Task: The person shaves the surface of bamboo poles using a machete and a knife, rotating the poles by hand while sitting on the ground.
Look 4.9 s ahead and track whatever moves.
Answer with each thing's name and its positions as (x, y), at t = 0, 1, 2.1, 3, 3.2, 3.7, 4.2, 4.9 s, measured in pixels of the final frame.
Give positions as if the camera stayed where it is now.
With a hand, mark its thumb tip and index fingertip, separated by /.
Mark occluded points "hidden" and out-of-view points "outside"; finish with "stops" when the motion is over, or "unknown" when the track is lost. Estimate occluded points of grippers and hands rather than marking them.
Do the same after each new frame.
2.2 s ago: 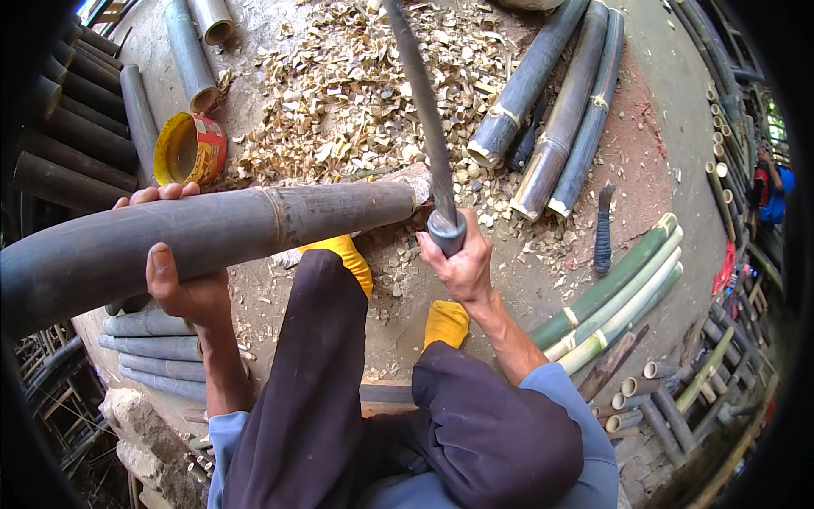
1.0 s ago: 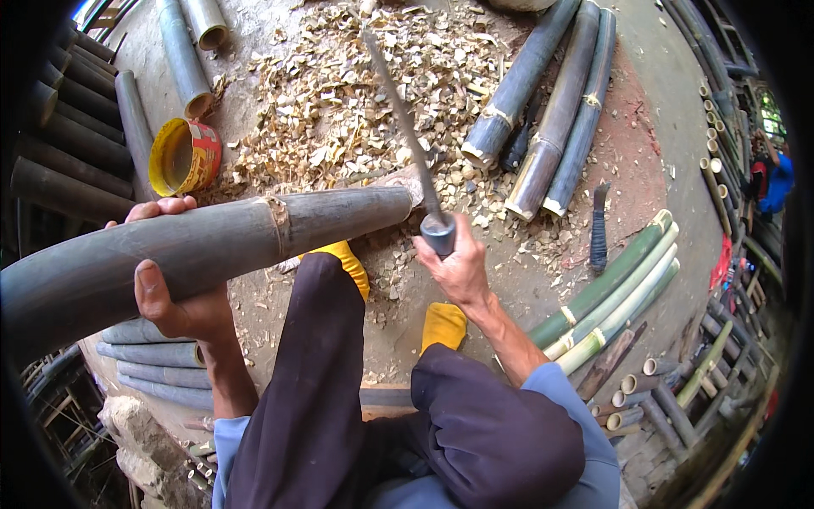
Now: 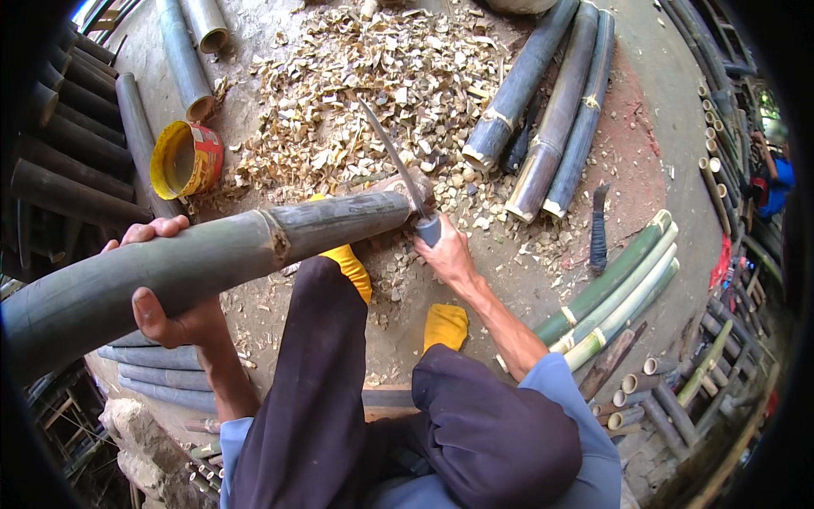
dark grey bamboo pole: (257, 243) (198, 175) (210, 181) (212, 154) (233, 192) (252, 252) (261, 279) (253, 283)
long machete: (402, 172) (397, 202) (397, 202) (397, 202) (398, 200) (316, 284) (230, 295) (221, 360)
left hand: (140, 306)/(119, 237) (170, 166)/(180, 145) (186, 166)/(184, 153) (198, 119)/(223, 130) (214, 158)/(246, 163) (247, 305)/(285, 296) (283, 356)/(288, 326) (264, 359)/(290, 338)
right hand: (415, 239)/(429, 230) (468, 316)/(481, 290) (540, 405)/(549, 390) (472, 276)/(485, 251) (414, 249)/(429, 221) (358, 278)/(361, 256) (329, 285)/(324, 265) (312, 320)/(305, 310)

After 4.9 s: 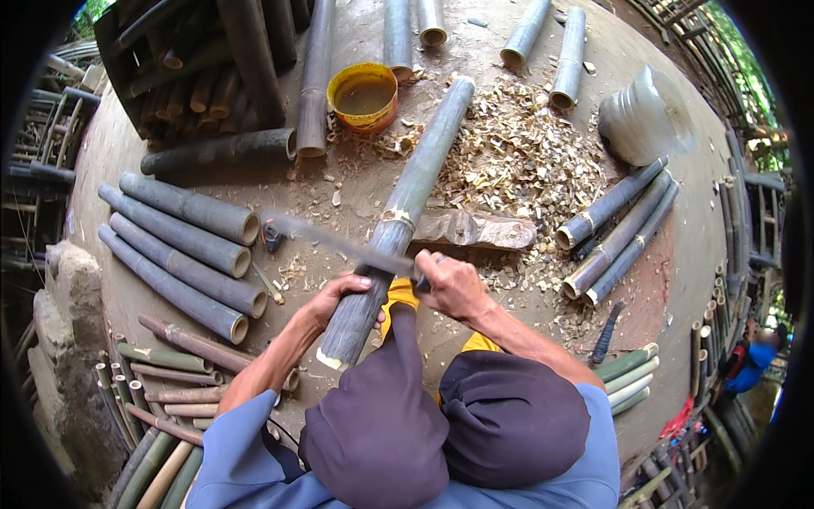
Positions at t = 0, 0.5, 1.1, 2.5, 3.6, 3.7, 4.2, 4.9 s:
dark grey bamboo pole: (399, 219) (405, 219) (399, 229) (400, 222) (396, 230) (382, 237) stops
long machete: (356, 251) (385, 225) (365, 264) (418, 212) (385, 218) (366, 235) (373, 212) (391, 205)
left hand: (363, 283)/(383, 284) (373, 278)/(386, 278) (366, 285)/(385, 294) (383, 263)/(406, 270) (364, 271)/(389, 281) (354, 276)/(384, 287) stops
right hand: (419, 279)/(426, 266) (432, 265)/(443, 260) (427, 278)/(430, 273) (445, 247)/(452, 241) (437, 257)/(444, 246) (425, 269)/(430, 258) (425, 260)/(430, 252) (429, 250)/(437, 242)

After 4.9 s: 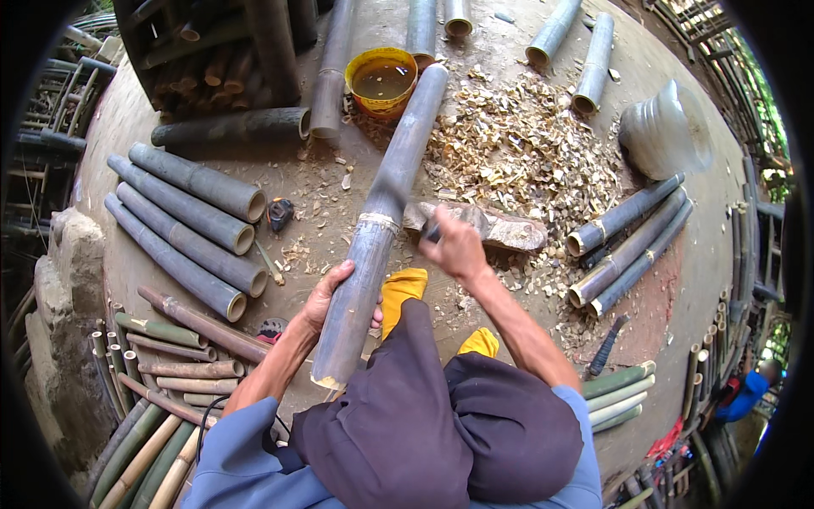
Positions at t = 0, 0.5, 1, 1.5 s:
dark grey bamboo pole: (379, 223) (381, 224) (399, 157) (395, 175)
long machete: (388, 193) (367, 214) (539, 195) (488, 193)
left hand: (345, 262)/(377, 273) (345, 265)/(379, 277) (418, 248)/(392, 163) (389, 206)/(330, 131)
right hand: (425, 243)/(434, 235) (419, 256)/(427, 247) (508, 251)/(522, 248) (481, 255)/(500, 237)

